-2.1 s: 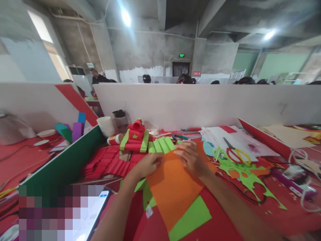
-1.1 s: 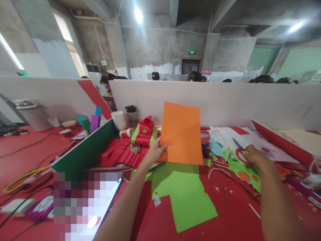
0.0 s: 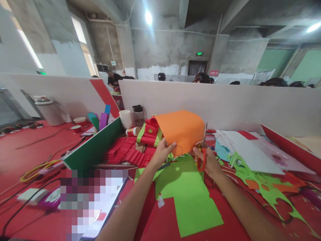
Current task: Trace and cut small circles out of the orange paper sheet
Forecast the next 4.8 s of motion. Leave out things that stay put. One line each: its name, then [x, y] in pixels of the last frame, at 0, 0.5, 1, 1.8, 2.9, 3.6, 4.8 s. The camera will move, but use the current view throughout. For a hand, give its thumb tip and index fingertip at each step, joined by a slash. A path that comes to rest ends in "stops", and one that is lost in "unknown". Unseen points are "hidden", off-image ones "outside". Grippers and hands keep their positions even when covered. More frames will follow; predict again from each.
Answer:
orange paper sheet: [182, 131] [182, 138] [182, 142] [189, 157] [197, 149] [194, 134] [164, 116]
scissors with red and yellow handles: [203, 147] [203, 148] [211, 147] [208, 145] [226, 144] hidden [194, 162]
left hand: [177, 143]/[175, 136] [176, 141]/[169, 133] [175, 145]/[173, 136] [177, 149]/[176, 137] [183, 158]/[187, 154] [179, 149]/[174, 157] [172, 139]/[169, 141]
right hand: [194, 149]/[197, 146] [193, 151]/[199, 147] [203, 144]/[209, 144] [200, 150]/[205, 146] [214, 142]/[220, 141] unknown

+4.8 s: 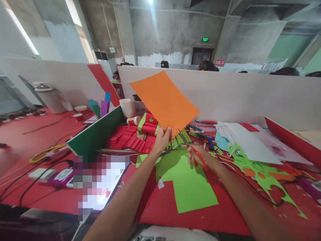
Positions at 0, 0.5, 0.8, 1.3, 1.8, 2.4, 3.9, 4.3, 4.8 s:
orange paper sheet: [166, 104] [166, 102] [167, 103] [169, 103] [169, 103] [169, 104] [175, 107] [175, 106] [180, 108]
left hand: [172, 127]/[170, 130] [174, 128]/[172, 130] [175, 128]/[172, 131] [176, 128]/[173, 130] [176, 129]/[173, 131] [176, 128]/[173, 131] [177, 129]/[174, 126] [176, 131]/[176, 127] [176, 133]/[177, 128]

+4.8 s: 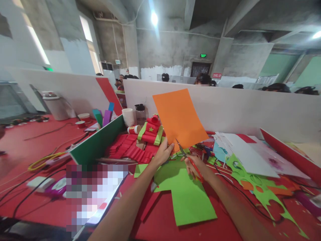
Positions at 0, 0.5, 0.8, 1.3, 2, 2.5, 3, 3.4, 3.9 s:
orange paper sheet: [179, 120] [179, 120] [180, 120] [188, 122] [192, 124] [193, 127] [197, 127] [198, 129] [196, 134]
left hand: [175, 143]/[176, 139] [176, 143]/[176, 134] [176, 143]/[174, 132] [176, 142]/[173, 130] [177, 144]/[175, 132] [177, 144]/[174, 132] [178, 145]/[178, 135] stops

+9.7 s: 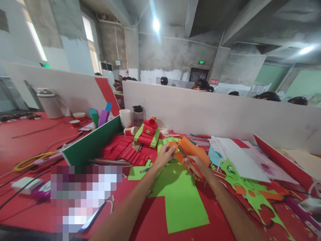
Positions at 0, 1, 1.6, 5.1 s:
right hand: [183, 159]/[183, 165] [185, 159]/[180, 166] [182, 159]/[181, 166] [196, 164]/[181, 169]

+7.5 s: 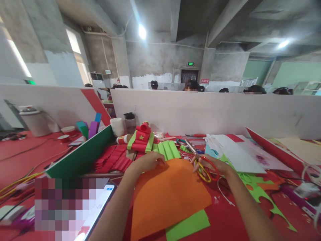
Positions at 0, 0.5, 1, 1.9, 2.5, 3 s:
orange paper sheet: [170, 195] [175, 201] [178, 201] stops
scissors with red and yellow handles: [198, 159] [195, 156] [192, 153] [199, 151] [199, 150] [188, 154]
small orange paper circle: hidden hidden [176, 145] [184, 148] [184, 143] [179, 139]
left hand: [157, 165]/[164, 168] [163, 170]/[167, 174] [177, 149]/[176, 151] [188, 152]/[186, 152] [186, 144]/[186, 150] [182, 141]/[183, 142]
right hand: [199, 160]/[193, 163] [192, 160]/[188, 157] [191, 153]/[185, 154] [186, 150]/[188, 147] [189, 147]/[188, 146] [183, 153]/[181, 156]

